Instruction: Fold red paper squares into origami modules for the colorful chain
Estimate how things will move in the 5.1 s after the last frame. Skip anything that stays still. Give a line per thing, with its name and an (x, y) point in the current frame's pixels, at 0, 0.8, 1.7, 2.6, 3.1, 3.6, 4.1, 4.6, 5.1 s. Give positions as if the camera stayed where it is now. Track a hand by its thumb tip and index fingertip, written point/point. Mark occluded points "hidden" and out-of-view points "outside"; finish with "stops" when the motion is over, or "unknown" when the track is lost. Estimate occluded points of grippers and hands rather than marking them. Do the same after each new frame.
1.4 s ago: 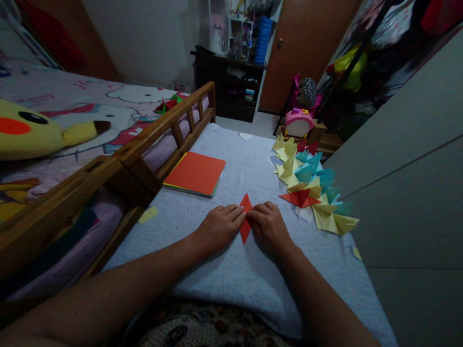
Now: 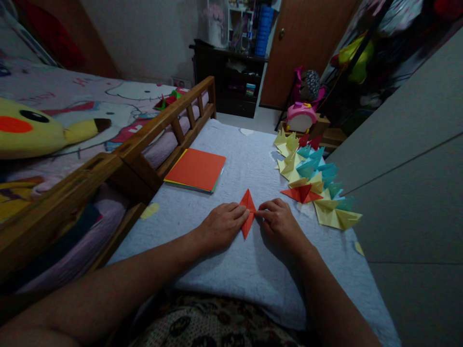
red folded origami paper: (248, 212) (246, 219) (243, 213) (251, 211) (247, 214) (247, 204) stops
left hand: (243, 223)/(251, 215) (244, 223)/(253, 216) (239, 209)/(251, 196) (245, 208)/(249, 209) (239, 213)/(242, 214) (241, 208)/(240, 211) (242, 204)/(237, 207) (245, 208)/(254, 203) (245, 211)/(255, 204)
right hand: (261, 216)/(252, 218) (249, 216)/(242, 199) (249, 215)/(246, 209) (255, 214)/(251, 214) (249, 219)/(246, 220) (253, 210)/(251, 213) (255, 207)/(254, 212) (254, 207)/(255, 204) (251, 213)/(245, 212)

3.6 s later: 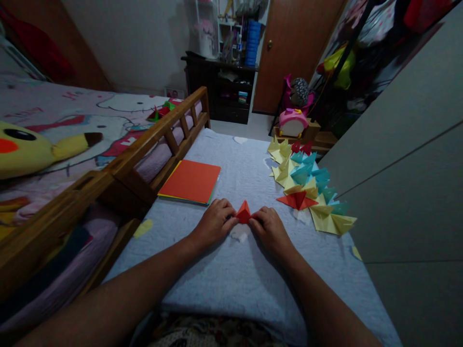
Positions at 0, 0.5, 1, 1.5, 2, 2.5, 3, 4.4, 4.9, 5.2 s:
left hand: (238, 218)/(237, 221) (238, 214)/(234, 218) (242, 219)/(250, 213) (242, 221)/(251, 213) (244, 222)/(247, 220) (241, 226)/(245, 224) (238, 230)/(242, 227) (230, 228)/(233, 231) (235, 225)/(236, 222) (238, 224)/(241, 212)
right hand: (250, 220)/(248, 223) (251, 216)/(251, 221) (251, 216)/(251, 214) (248, 224)/(242, 222) (247, 224)/(241, 223) (248, 226)/(242, 224) (245, 229)/(242, 227) (255, 236)/(246, 231) (262, 228)/(253, 226) (255, 226)/(249, 217)

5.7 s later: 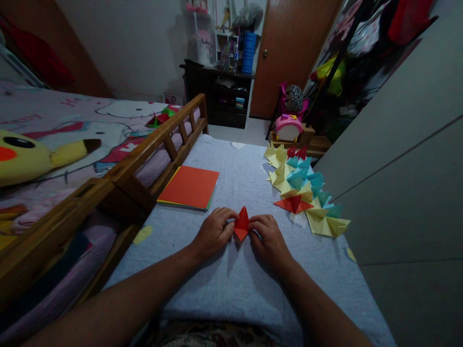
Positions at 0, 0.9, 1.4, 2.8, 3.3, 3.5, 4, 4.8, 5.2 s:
left hand: (232, 224)/(239, 222) (241, 229)/(245, 230) (238, 231)/(246, 233) (241, 222)/(246, 223) (241, 225)/(245, 225) (242, 225)/(246, 225) (243, 227)/(246, 227) stops

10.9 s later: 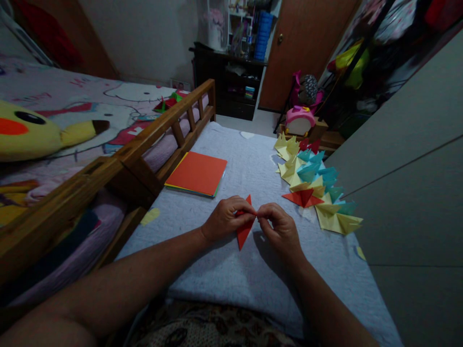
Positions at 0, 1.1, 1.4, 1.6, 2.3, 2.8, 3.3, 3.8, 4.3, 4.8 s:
right hand: (260, 217)/(257, 219) (257, 216)/(259, 217) (258, 215)/(260, 215) (260, 217)/(258, 220) (261, 216)/(257, 220) (261, 217)/(255, 219) (261, 217)/(255, 220) (261, 218)/(259, 220) (259, 215)/(261, 213) (260, 219)/(262, 210)

